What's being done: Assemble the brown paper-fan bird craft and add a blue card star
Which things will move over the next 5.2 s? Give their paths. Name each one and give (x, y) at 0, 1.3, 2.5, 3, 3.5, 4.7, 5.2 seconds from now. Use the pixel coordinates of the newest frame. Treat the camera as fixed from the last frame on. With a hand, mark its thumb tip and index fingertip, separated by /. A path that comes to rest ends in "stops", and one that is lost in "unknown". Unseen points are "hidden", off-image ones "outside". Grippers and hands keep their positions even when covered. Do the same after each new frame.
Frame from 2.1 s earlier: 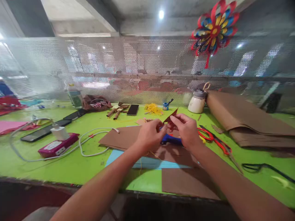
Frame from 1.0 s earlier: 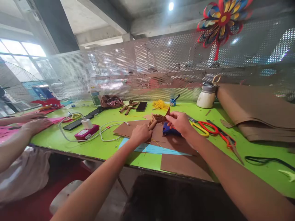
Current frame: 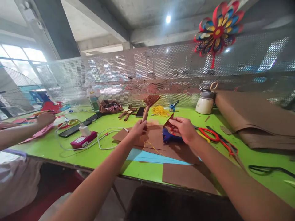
brown paper fan craft with rolled stem: (148, 107) (150, 109) (153, 104) (153, 104) (153, 105) (152, 105) (149, 105)
small pleated brown paper wing: (169, 120) (151, 126) (153, 130) (155, 132) (156, 131) (156, 130) (153, 129)
blue hot glue gun: (171, 137) (168, 136) (178, 124) (180, 125) (180, 124) (176, 124) (177, 121)
left hand: (147, 121)/(148, 124) (152, 124)/(151, 129) (152, 125)/(153, 129) (152, 125)/(154, 129) (153, 125)/(153, 130) (153, 126)/(153, 130) (152, 124)/(150, 129)
right hand: (169, 121)/(170, 123) (176, 140)/(171, 137) (179, 128)/(171, 127) (179, 128)/(172, 130) (179, 128)/(173, 132) (175, 128)/(173, 134) (175, 128)/(173, 123)

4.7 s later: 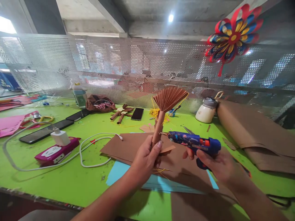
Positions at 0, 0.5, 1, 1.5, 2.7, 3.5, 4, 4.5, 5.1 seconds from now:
brown paper fan craft with rolled stem: (162, 114) (158, 113) (152, 116) (158, 120) (178, 124) (181, 123) stops
small pleated brown paper wing: (167, 150) (162, 147) (159, 142) (162, 144) (187, 132) (188, 134) (188, 135) (188, 136) (188, 138)
blue hot glue gun: (196, 144) (194, 138) (178, 142) hidden (173, 151) stops
left hand: (164, 143)/(161, 147) (161, 141)/(158, 146) (160, 139)/(156, 142) (162, 141)/(161, 145) (173, 153)/(169, 155) (173, 155)/(174, 155) (175, 155)/(172, 157) (174, 153)/(168, 159) (170, 152)/(168, 157)
right hand: (196, 152)/(190, 157) (191, 148)/(188, 139) (180, 144)/(178, 137) (161, 154)/(158, 146) (179, 143)/(179, 142) (179, 145)/(179, 142) (178, 144)/(179, 140) (177, 145)/(177, 140) (176, 147)/(176, 143)

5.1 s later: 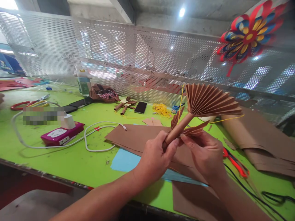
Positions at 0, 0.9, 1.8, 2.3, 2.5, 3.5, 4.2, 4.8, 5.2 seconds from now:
brown paper fan craft with rolled stem: (190, 116) (189, 116) (187, 117) (186, 116) (185, 115) (181, 109) (184, 99) (174, 102) (178, 100)
small pleated brown paper wing: (195, 130) (192, 127) (189, 128) (192, 131) (191, 131) (184, 123) (190, 113) (180, 113) (183, 110)
left hand: (176, 141)/(172, 147) (175, 143)/(170, 147) (174, 141)/(169, 149) (173, 141)/(166, 147) (172, 140)/(167, 147) (167, 133)/(169, 139) (182, 134)/(181, 131) (178, 130)/(179, 131) (181, 125)/(182, 129)
right hand: (182, 138)/(183, 133) (182, 138)/(181, 138) (181, 138)/(180, 138) (189, 133)/(185, 138) (188, 134)/(183, 136) (186, 133)/(177, 139) (171, 143)/(166, 134) (170, 143)/(165, 143) (171, 138)/(167, 138)

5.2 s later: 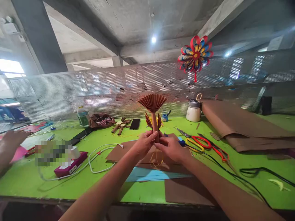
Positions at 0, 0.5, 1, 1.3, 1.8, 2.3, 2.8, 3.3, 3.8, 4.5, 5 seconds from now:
brown paper fan craft with rolled stem: (154, 115) (156, 117) (158, 117) (159, 117) (162, 118) (162, 119) (163, 119) (162, 119) (162, 119) (159, 118) (163, 120)
small pleated brown paper wing: (159, 121) (161, 125) (162, 125) (164, 125) (167, 125) (170, 126) (171, 127) (172, 128) (172, 128) (164, 123) (168, 126)
left hand: (158, 132)/(162, 135) (158, 136)/(162, 139) (157, 135)/(161, 142) (157, 136)/(162, 143) (158, 137)/(164, 144) (159, 137)/(166, 143) (161, 137)/(166, 143) (161, 138)/(166, 143) (161, 139)/(167, 143) (157, 135)/(163, 140) (160, 138)/(164, 145)
right hand: (155, 144)/(155, 145) (162, 136)/(162, 137) (162, 135)/(163, 130) (162, 136)/(164, 134) (165, 133)/(166, 132) (166, 134)/(166, 134) (165, 132)/(166, 133) (166, 132)/(166, 133) (165, 132)/(166, 133) (163, 133)/(165, 132) (165, 131)/(166, 132)

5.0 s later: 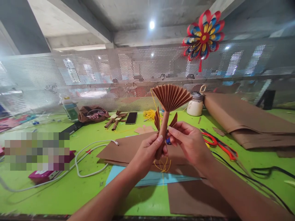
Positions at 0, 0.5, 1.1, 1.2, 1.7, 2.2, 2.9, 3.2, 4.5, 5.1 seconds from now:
brown paper fan craft with rolled stem: (166, 114) (166, 114) (165, 113) (165, 114) (166, 114) (170, 117) (164, 114) (153, 110) stops
small pleated brown paper wing: (173, 122) (173, 122) (170, 124) (170, 124) (169, 123) (174, 127) (172, 128) (170, 132) (168, 139) (167, 141)
left hand: (163, 136)/(167, 145) (164, 136)/(167, 143) (162, 135)/(165, 142) (163, 135)/(164, 142) (162, 135)/(162, 143) (163, 137)/(167, 144) (161, 134)/(164, 141) (155, 131)/(159, 137) (157, 133)/(162, 140) (158, 133)/(164, 140)
right hand: (170, 128)/(171, 129) (169, 128)/(171, 132) (175, 125)/(175, 123) (177, 127)/(176, 121) (175, 132)/(167, 125) (178, 121)/(178, 125) (175, 126)/(175, 123) (167, 134)/(168, 132) (164, 139)/(156, 132) (162, 142)/(156, 133)

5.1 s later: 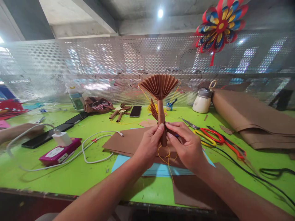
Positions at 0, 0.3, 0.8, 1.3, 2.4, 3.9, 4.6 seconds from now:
brown paper fan craft with rolled stem: (160, 103) (160, 102) (162, 104) (152, 99) (152, 101) (155, 101) (152, 101)
small pleated brown paper wing: (175, 133) (174, 131) (177, 120) (164, 112) (161, 107) (163, 108) (159, 107)
blue hot glue gun: (183, 132) (183, 132) (183, 132) (175, 134) (184, 123) (184, 126) (181, 128)
left hand: (166, 125)/(171, 132) (164, 124)/(168, 131) (160, 122)/(164, 129) (151, 118)/(157, 119) (149, 119)/(157, 120) (152, 119)/(158, 122) (150, 119)/(156, 123)
right hand: (170, 135)/(163, 125) (170, 134)/(165, 125) (198, 113)/(185, 111) (184, 136)/(180, 134) (183, 129)/(180, 134) (181, 135)/(179, 138) (179, 137)/(176, 134)

